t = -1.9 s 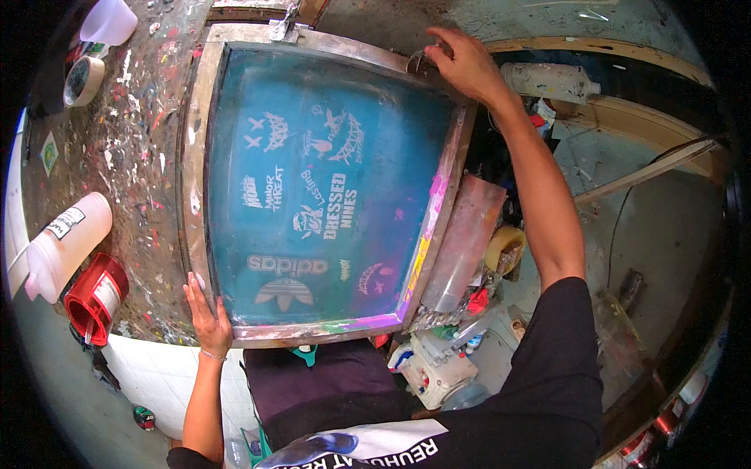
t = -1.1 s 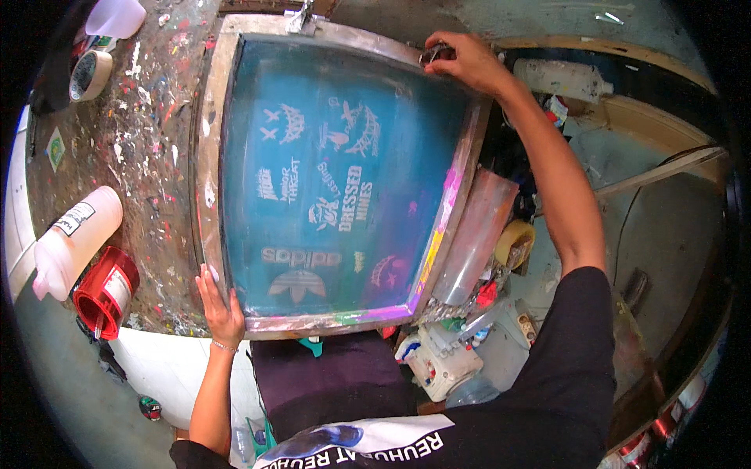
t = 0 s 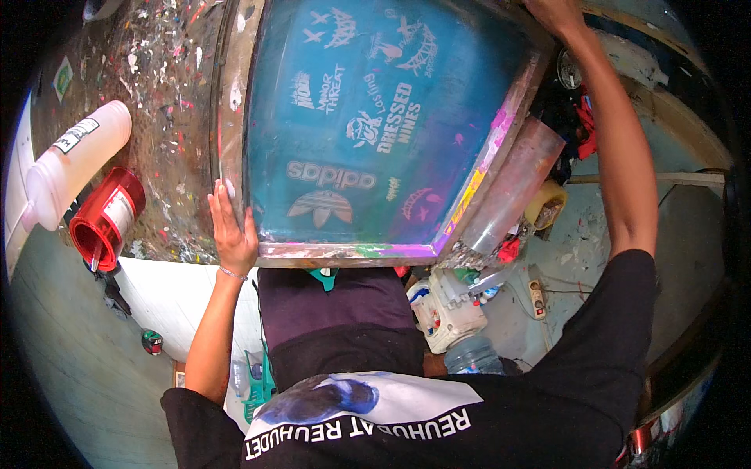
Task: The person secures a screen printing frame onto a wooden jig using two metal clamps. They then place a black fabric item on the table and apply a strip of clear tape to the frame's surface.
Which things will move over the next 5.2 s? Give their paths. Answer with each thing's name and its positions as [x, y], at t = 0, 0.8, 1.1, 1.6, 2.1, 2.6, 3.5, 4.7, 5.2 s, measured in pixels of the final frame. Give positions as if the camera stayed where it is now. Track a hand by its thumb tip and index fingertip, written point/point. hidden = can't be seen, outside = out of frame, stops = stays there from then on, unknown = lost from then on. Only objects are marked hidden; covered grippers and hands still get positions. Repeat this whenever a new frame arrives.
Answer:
wooden screen printing frame with blue mesh: [373, 120] [385, 115] [382, 107] [375, 109] [376, 118] [374, 122] [366, 115] [361, 112] [361, 112]
metal clamp: hidden outside outside outside outside outside [518, 8] outside outside
left hand: [245, 210]/[221, 184] [243, 211]/[220, 186] [243, 213]/[222, 185] [243, 208]/[219, 183] [240, 213]/[216, 188] [234, 216]/[207, 194] [272, 205]/[247, 174] [143, 211]/[103, 200] unknown
right hand: outside outside outside outside [523, 0]/outside outside outside [225, 170]/[224, 157] [272, 181]/[276, 172]

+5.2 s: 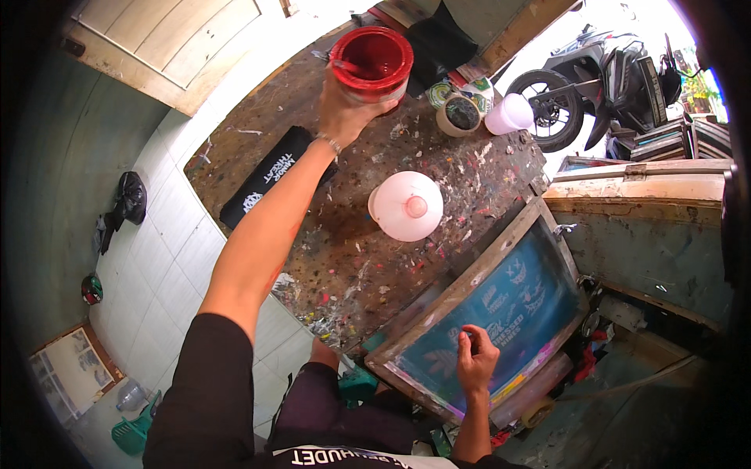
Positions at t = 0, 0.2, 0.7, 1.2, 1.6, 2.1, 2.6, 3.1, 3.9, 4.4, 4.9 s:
red paint can: [371, 64] [399, 74] [396, 86] stops
black fabric piece with white prints: [272, 178] [272, 178] [272, 178] [278, 187] [266, 180] [268, 204] [276, 239] [330, 273] [333, 275] [340, 284] [344, 292]
left hand: [394, 110]/[351, 63] [414, 111]/[376, 64] [277, 178]/[248, 146] [266, 211]/[250, 183] [251, 198]/[251, 183] [226, 214]/[216, 195] [226, 271]/[231, 252] [318, 319]/[283, 305] [304, 301]/[295, 303] [323, 303]/[310, 271] [331, 305]/[314, 275]
right hand: [464, 332]/[465, 328] [467, 332]/[467, 328] [395, 315]/[397, 311] [363, 302]/[367, 296] [311, 305]/[319, 303] [254, 261]/[263, 254] [274, 226]/[280, 227] [358, 278]/[368, 266] [362, 263]/[372, 248] [375, 280]/[371, 252] [361, 274]/[340, 251]

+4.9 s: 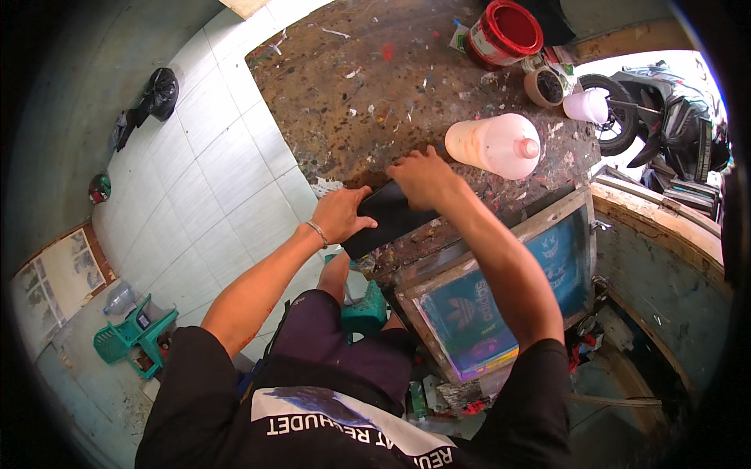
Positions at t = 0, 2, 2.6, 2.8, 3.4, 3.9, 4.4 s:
black fabric piece with white prints: [390, 217] [389, 205] [384, 187] [390, 189] stops
left hand: [376, 226]/[363, 193] [367, 207]/[355, 186] [359, 194]/[345, 159] [368, 207]/[360, 181] [403, 333]/[425, 315] [415, 326]/[428, 314] [424, 314]/[437, 313]
right hand: [416, 202]/[398, 174] [420, 173]/[407, 166] [417, 203]/[413, 185] [460, 288]/[466, 279] [507, 372]/[511, 370] [475, 390]/[479, 389] [442, 396]/[444, 395]

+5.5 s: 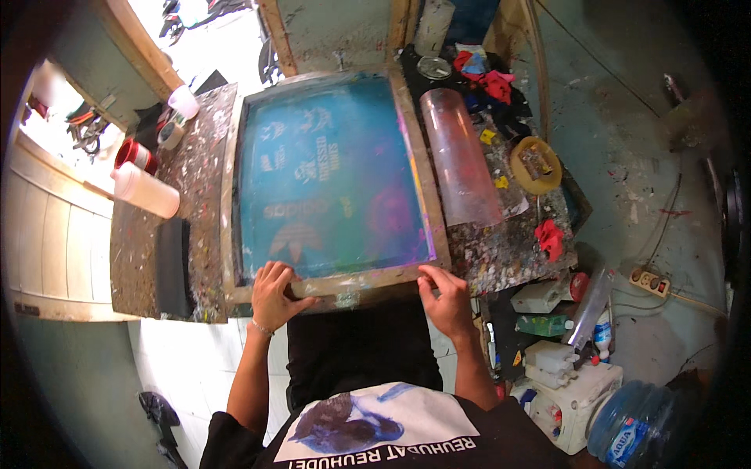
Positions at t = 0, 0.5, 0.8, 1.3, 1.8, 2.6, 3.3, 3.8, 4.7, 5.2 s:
wooden screen printing frame with blue mesh: [326, 178] [329, 177] [331, 176] [332, 175] [339, 171] [336, 173] [307, 239] stops
roll of clear yellowish tape: [536, 164] [536, 164] [536, 164] [536, 164] [536, 164] [544, 165] [427, 276] [367, 365] [360, 348] [360, 345]
small paint-stained wooden squeegee: [536, 162] [536, 162] [536, 162] [535, 158] [502, 94] [508, 95] [508, 95] hidden hidden hidden
left hand: [316, 297]/[295, 280] [315, 305]/[295, 284] [311, 305]/[289, 286] [311, 309]/[286, 292] [310, 309]/[292, 287] [307, 310]/[290, 281] [392, 247]/[405, 219] [350, 394]/[342, 354] [336, 356]/[341, 346] [332, 356]/[335, 356]
right hand: [424, 278]/[425, 267] [431, 259]/[434, 246] [494, 229]/[498, 223] [516, 150]/[537, 142] [486, 102]/[501, 84] [524, 178]/[539, 172] [439, 319]/[435, 303] [379, 401]/[371, 371] [353, 388]/[370, 366] [353, 387]/[367, 363]

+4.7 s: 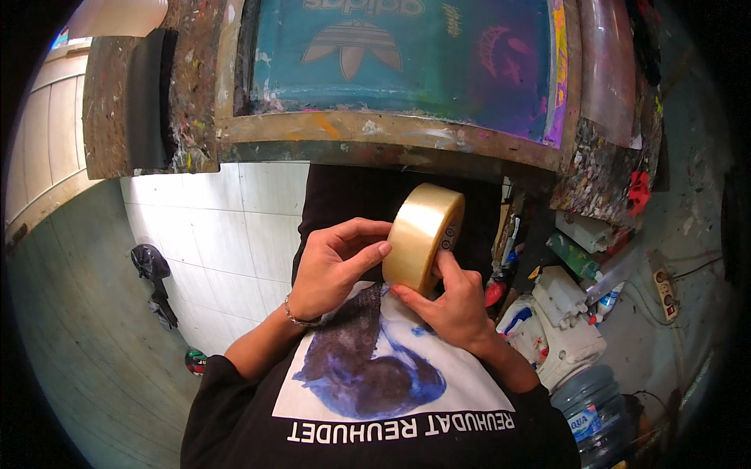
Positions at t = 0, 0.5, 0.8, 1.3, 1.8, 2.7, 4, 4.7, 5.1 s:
roll of clear yellowish tape: [424, 238] [422, 233] [415, 236] [427, 245] [430, 239] [414, 240] [355, 241] [329, 229] [306, 211]
left hand: [389, 247]/[395, 229] [381, 244]/[384, 241] [383, 240]/[390, 231] [411, 272]/[416, 228] [420, 237]/[437, 225] [385, 199]/[418, 213] [304, 206]/[348, 199] [287, 208]/[321, 192] [244, 193]/[308, 173]
right hand: [397, 290]/[425, 262] [398, 289]/[423, 257] [402, 288]/[420, 256] [443, 242]/[430, 235] [438, 212]/[452, 195] [419, 312]/[443, 271] [396, 275]/[391, 265] [397, 272]/[388, 249] [375, 267]/[365, 239]

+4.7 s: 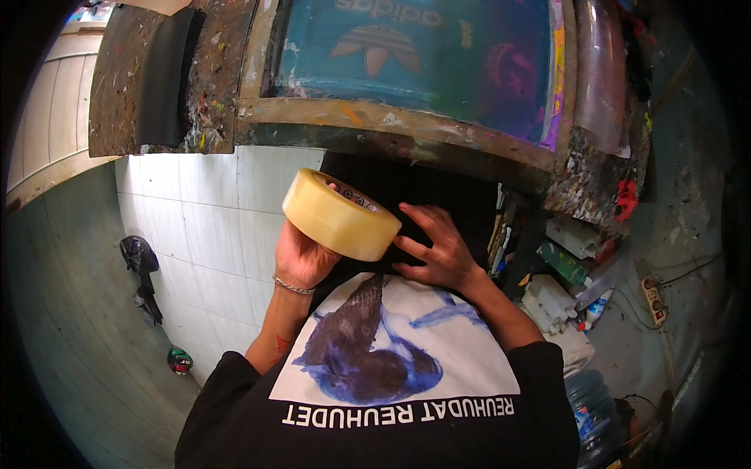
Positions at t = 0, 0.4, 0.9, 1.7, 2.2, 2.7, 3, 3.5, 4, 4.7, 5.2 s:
roll of clear yellowish tape: [340, 215] [329, 192] [347, 197] [394, 220] [399, 219] [395, 216] [397, 216] [399, 216] [399, 213] [387, 252] [370, 272]
left hand: [297, 196]/[332, 181] [259, 175]/[323, 161] [290, 183]/[349, 166] [430, 276]/[418, 224] [429, 277]/[415, 223] [431, 276]/[423, 238] [427, 276]/[422, 237] [432, 278]/[421, 236] [433, 277]/[419, 229] [362, 270]/[389, 254] [322, 249]/[382, 246]
right hand: [399, 265]/[395, 239] [379, 259]/[374, 227] [371, 260]/[377, 215] [395, 269]/[406, 200] [402, 273]/[418, 207] [404, 243]/[414, 202] [407, 241]/[418, 204] [409, 236]/[420, 204] [410, 234]/[420, 198] [417, 276]/[407, 225] [401, 293]/[395, 253]

